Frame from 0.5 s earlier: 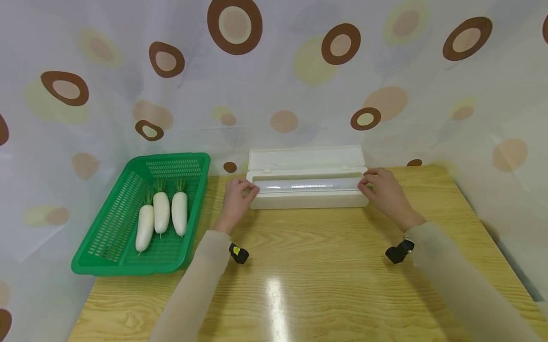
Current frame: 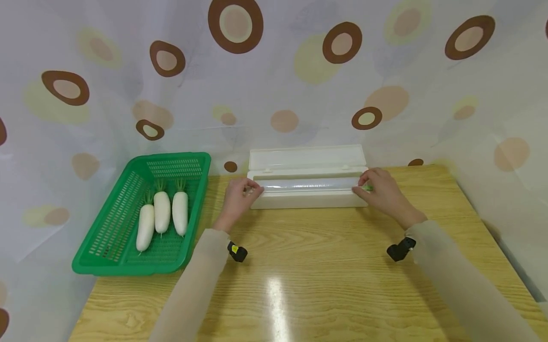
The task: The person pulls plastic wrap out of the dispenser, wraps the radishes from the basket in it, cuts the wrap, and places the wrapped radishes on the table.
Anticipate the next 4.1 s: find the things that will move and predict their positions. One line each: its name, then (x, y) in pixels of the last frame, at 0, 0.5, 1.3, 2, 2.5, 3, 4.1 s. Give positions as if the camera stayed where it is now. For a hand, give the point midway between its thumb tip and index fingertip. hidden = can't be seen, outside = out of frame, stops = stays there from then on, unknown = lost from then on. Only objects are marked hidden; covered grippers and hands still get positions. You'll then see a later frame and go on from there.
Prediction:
clear plastic wrap sheet: (309, 187) (309, 186) (309, 185) (310, 181) (310, 177) (310, 171) (310, 163)
left hand: (267, 187) (265, 184) (267, 188) (264, 177) (261, 170) (258, 161) (251, 145)
right hand: (361, 187) (363, 183) (360, 185) (365, 175) (367, 164) (370, 157) (380, 136)

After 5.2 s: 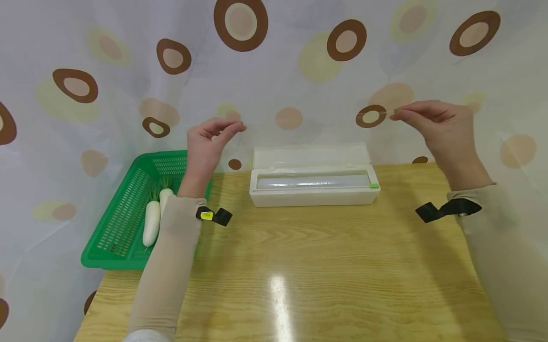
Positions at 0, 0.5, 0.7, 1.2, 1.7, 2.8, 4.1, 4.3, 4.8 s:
clear plastic wrap sheet: (316, 150) (316, 149) (317, 150) (319, 180) (319, 221) (316, 243) stops
left hand: (249, 126) (245, 123) (243, 124) (241, 178) (248, 254) (263, 296) (269, 288) stops
right hand: (399, 115) (406, 111) (408, 113) (418, 171) (416, 259) (379, 297) (378, 298) stops

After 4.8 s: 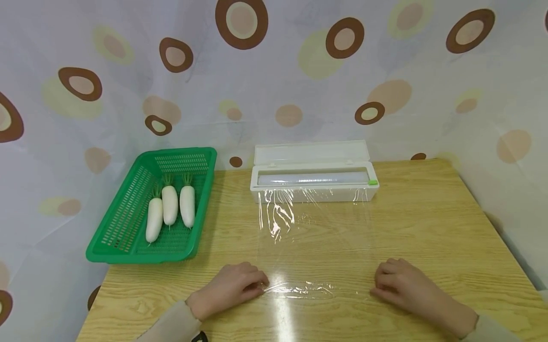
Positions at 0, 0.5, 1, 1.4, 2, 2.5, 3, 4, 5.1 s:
white radish with green stalks: (188, 205) (188, 205) (188, 205) (188, 205) (188, 205) (188, 205) (187, 204) (191, 172) (317, 254)
left hand: (273, 284) (271, 285) (269, 286) (262, 261) (198, 164) (198, 195) (200, 194) (203, 163) (321, 252)

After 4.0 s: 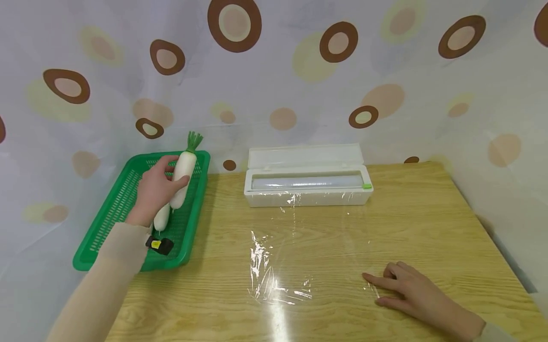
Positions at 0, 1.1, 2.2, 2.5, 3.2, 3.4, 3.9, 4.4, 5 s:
white radish with green stalks: (183, 177) (312, 259) (315, 271) stops
left hand: (195, 167) (316, 256) (318, 267) (297, 274) (267, 294) (265, 292) (265, 279) (266, 261) (270, 262)
right hand: (371, 284) (371, 283) (373, 283) (377, 297) (373, 294) (373, 295) (378, 280) (376, 264) (374, 263)

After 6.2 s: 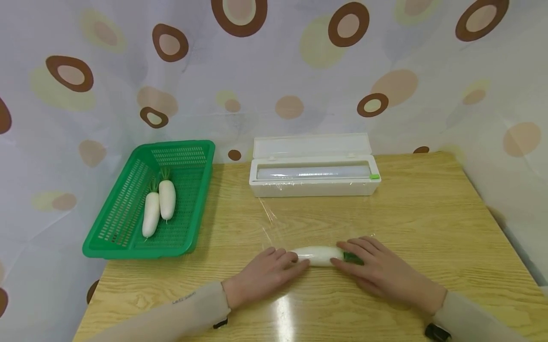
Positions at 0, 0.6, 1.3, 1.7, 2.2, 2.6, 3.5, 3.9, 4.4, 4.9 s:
white radish with green stalks: (319, 256) (320, 245) (320, 242) (319, 244) (319, 243) (319, 244) (318, 243) (319, 243) (323, 238) (321, 229)
clear plastic wrap sheet: (318, 228) (318, 223) (318, 221) (318, 223) (317, 223) (317, 223) (316, 224) (317, 224) (318, 221) (317, 216)
left hand: (305, 264) (309, 244) (307, 240) (307, 243) (283, 228) (275, 237) (268, 252) (305, 246) (313, 237) (311, 227)
right hand: (344, 265) (338, 245) (337, 240) (338, 240) (338, 239) (338, 240) (337, 240) (337, 239) (337, 236) (339, 226)

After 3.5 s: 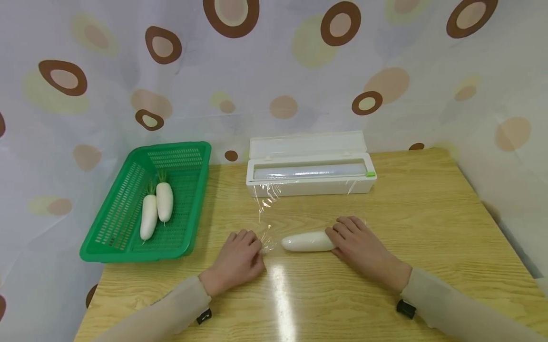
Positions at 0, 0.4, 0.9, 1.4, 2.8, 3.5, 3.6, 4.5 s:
white radish with green stalks: (315, 241) (316, 241) (319, 237) (317, 228) (315, 217) (328, 217) stops
clear plastic wrap sheet: (313, 222) (314, 222) (315, 220) (314, 214) (313, 208) stops
left hand: (267, 251) (303, 245) (310, 235) (309, 226) (306, 213) (362, 179) (367, 176) (371, 178)
right hand: (334, 238) (334, 237) (334, 234) (336, 224) (363, 192) (369, 174) stops

